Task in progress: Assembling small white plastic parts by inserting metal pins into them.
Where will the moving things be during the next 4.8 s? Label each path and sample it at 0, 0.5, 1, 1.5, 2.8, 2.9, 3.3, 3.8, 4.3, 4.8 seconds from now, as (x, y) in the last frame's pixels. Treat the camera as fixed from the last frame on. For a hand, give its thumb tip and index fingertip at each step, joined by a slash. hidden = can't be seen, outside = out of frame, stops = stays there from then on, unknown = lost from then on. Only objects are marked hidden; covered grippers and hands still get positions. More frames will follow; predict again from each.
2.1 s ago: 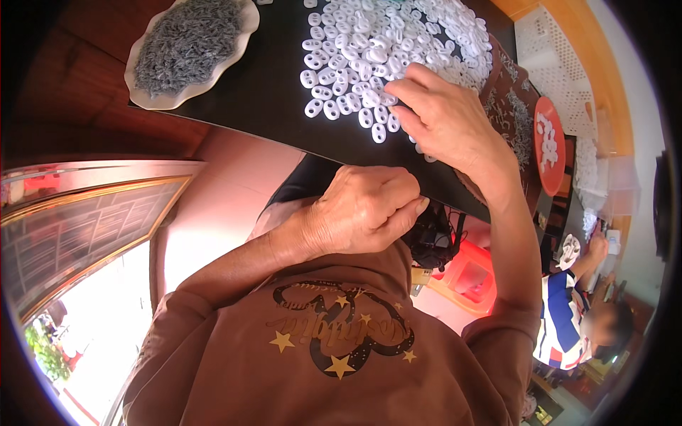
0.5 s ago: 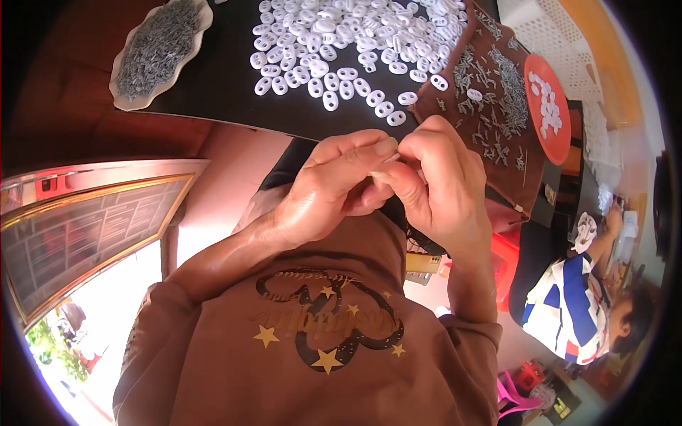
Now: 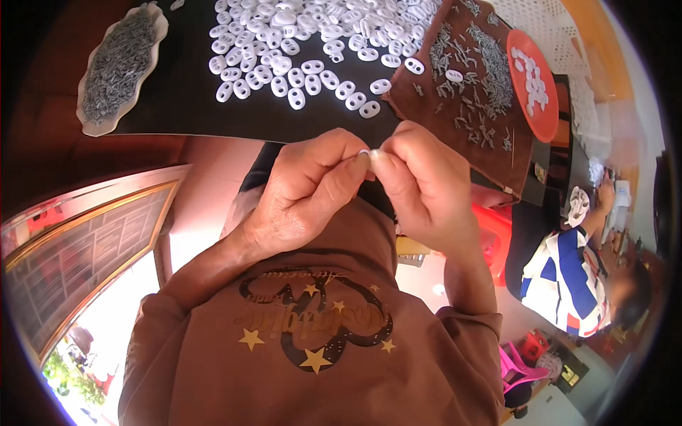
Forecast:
white plastic inner clip: (369, 153) (389, 147) (388, 143) (382, 133) (361, 141) (359, 140) (358, 137) (358, 139) (360, 142) (339, 110)
small metal spring: hidden hidden (441, 109) (393, 119) hidden hidden hidden (373, 131) (362, 116) (349, 101)
left hand: (358, 165)/(365, 173) (377, 146)/(375, 157) (374, 146)/(373, 155) (363, 126)/(386, 139) (350, 143)/(352, 154) (346, 139)/(356, 152) (346, 135)/(354, 151) (348, 135)/(353, 156) (348, 136)/(353, 156) (326, 107)/(334, 125)
right hand: (386, 149)/(397, 156) (454, 118)/(452, 110) (459, 114)/(460, 110) (411, 125)/(402, 114) (371, 123)/(379, 125) (369, 123)/(376, 126) (364, 123)/(371, 128) (378, 125)/(376, 127) (367, 130)/(369, 130) (361, 40)/(351, 31)

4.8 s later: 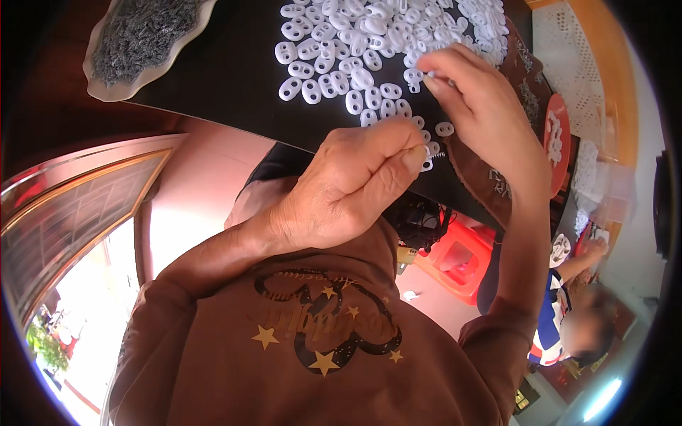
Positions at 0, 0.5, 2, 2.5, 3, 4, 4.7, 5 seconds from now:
white plastic inner clip: (425, 160) (428, 162) (421, 176) (419, 168) (420, 156) (425, 156) (424, 158) hidden
small metal spring: (438, 154) (440, 159) (432, 171) (431, 164) (430, 153) hidden hidden hidden
white oval two-hole shell: hidden (415, 77) (437, 121) (395, 67) (450, 149) (437, 149) (435, 152) (434, 145)
left hand: (418, 156)/(411, 169) (419, 161)/(414, 166) (408, 176)/(406, 174) (408, 167)/(404, 170) (412, 151)/(409, 165) (419, 156)/(413, 167) stops
right hand: (443, 79)/(436, 66) (438, 87)/(432, 68) (453, 113)/(460, 108) (407, 75)/(405, 61) (459, 141)/(458, 150) (443, 141)/(438, 145) (441, 142)/(430, 130) (424, 152)/(436, 124)

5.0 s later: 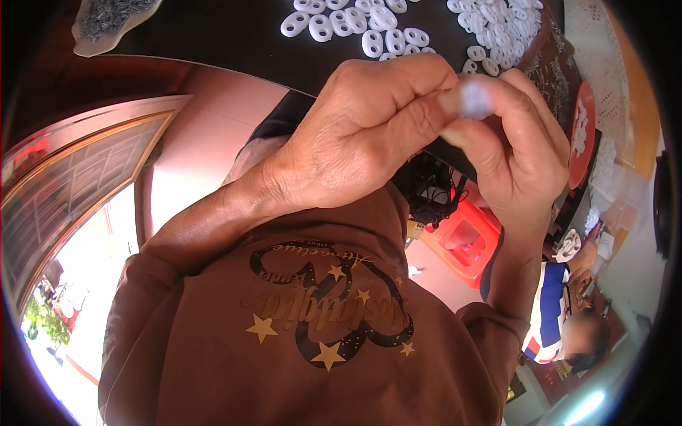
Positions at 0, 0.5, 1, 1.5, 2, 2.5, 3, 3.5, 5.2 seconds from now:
white plastic inner clip: hidden hidden hidden hidden (453, 118) (486, 125) (491, 144) hidden hidden
white oval two-hole shell: (474, 99) (466, 115) (462, 117) (461, 117) (460, 117) (495, 125) (499, 147) hidden hidden
white plastic inner clip: (470, 68) (470, 68) (470, 68) (470, 68) (470, 68) (470, 68) (470, 68) (470, 68) (448, 37)
left hand: (455, 105)/(448, 121) (456, 98)/(452, 121) (448, 101)/(442, 121) (443, 100)/(430, 122) (449, 96)/(431, 124) (465, 124)/(451, 130) (490, 149)/(482, 150) (459, 141)/(434, 147) (443, 136)/(415, 142)
right hand: (461, 107)/(477, 76) (446, 119)/(459, 82) (422, 117)/(453, 100) (439, 113)/(450, 112) (483, 117)/(474, 121) (512, 128)/(493, 139) (507, 148)/(497, 158) (598, 133)/(587, 142) (469, 51)/(474, 41)

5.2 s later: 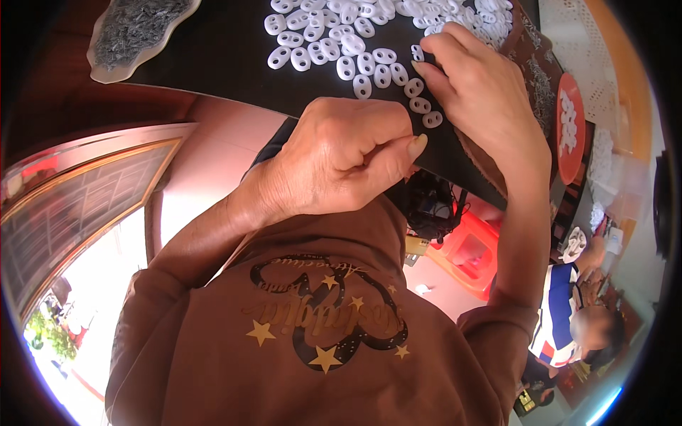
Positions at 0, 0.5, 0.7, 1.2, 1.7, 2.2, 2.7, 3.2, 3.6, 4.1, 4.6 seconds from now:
white plastic inner clip: (418, 53) (432, 94) (422, 118) (419, 122) (415, 117) (414, 134) (421, 147) (450, 148) (473, 124) (464, 109) (470, 130)
left hand: (413, 144)/(387, 151) (405, 107)/(403, 109) (410, 132)/(399, 133) (409, 131)/(401, 139) (402, 122)/(398, 132) (397, 135)/(397, 136) (406, 146)/(402, 152) (440, 146)/(439, 156) (467, 113)/(468, 137) (457, 97)/(458, 119) (464, 127)/(465, 142)
right hand: (438, 63)/(440, 53) (449, 110)/(449, 112) (436, 130)/(443, 133) (441, 115)/(447, 122) (441, 26)/outside (516, 92)/(514, 83) (510, 147)/(511, 137) (508, 142)/(511, 139) (494, 141)/(500, 140) (494, 135)/(492, 125) (506, 105)/(490, 131)

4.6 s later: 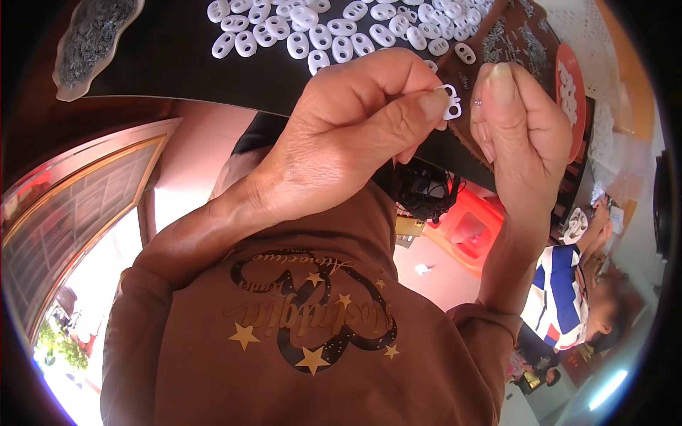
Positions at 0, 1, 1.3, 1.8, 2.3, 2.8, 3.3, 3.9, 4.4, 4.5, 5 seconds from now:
white plastic inner clip: (450, 102) (451, 112) (448, 112) (441, 103) (443, 103) (445, 105) (444, 106) (434, 103) (439, 104) (441, 106) (435, 97)
small metal spring: (476, 102) (461, 110) (460, 108) (470, 112) (467, 116) (462, 101) (454, 103) hidden hidden hidden (448, 95)
left hand: (439, 99)/(443, 117) (446, 111)/(441, 127) (448, 111)/(443, 128) (434, 100)/(435, 121) (435, 102)/(436, 118) (436, 104)/(437, 119) (437, 109)/(437, 123) (427, 103)/(430, 118) (430, 102)/(432, 124) (431, 106)/(430, 125) (423, 98)/(427, 114)
right hand: (493, 70)/(477, 103) (474, 72)/(474, 118) (469, 76)/(468, 114) (479, 90)/(468, 105) (476, 88)/(463, 116) (477, 85)/(459, 92) (465, 87)/(452, 92) (448, 81)/(436, 91) (458, 96)/(451, 90) (455, 97)/(452, 96) (458, 89)/(459, 96)

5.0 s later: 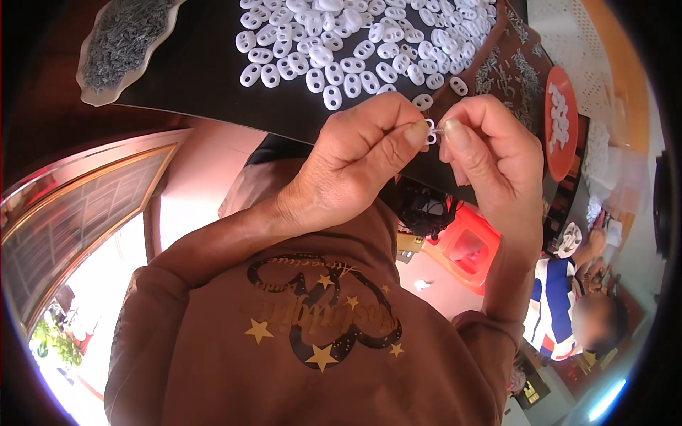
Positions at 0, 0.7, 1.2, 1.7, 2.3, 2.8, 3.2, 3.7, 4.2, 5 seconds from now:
white plastic inner clip: (428, 132) (409, 123) (395, 116) (390, 101) (389, 102) (390, 100) (389, 99) (385, 94) (369, 72) (382, 94)
small metal spring: (439, 130) hidden hidden (402, 98) (401, 99) (401, 98) (399, 96) (397, 90) (382, 65) (392, 89)
white oval two-hole shell: hidden hidden hidden hidden hidden (423, 34) (414, 32) (413, 33) (359, 44) (425, 91)
left hand: (418, 133)/(422, 145) (402, 124)/(402, 145) (385, 113)/(384, 132) (377, 105)/(377, 120) (375, 106)/(376, 118) (376, 101)/(378, 119) (374, 100)/(377, 117) (370, 97)/(374, 111) (343, 68)/(362, 88) (363, 86)/(371, 105)
right hand: (447, 126)/(449, 130) (428, 109)/(426, 114) (404, 102)/(409, 111) (432, 36)/(430, 24) (430, 24)/(427, 11) (440, 40)/(433, 23) (425, 40)/(422, 24) (419, 35)/(422, 28) (384, 58)/(365, 44) (431, 65)/(425, 99)

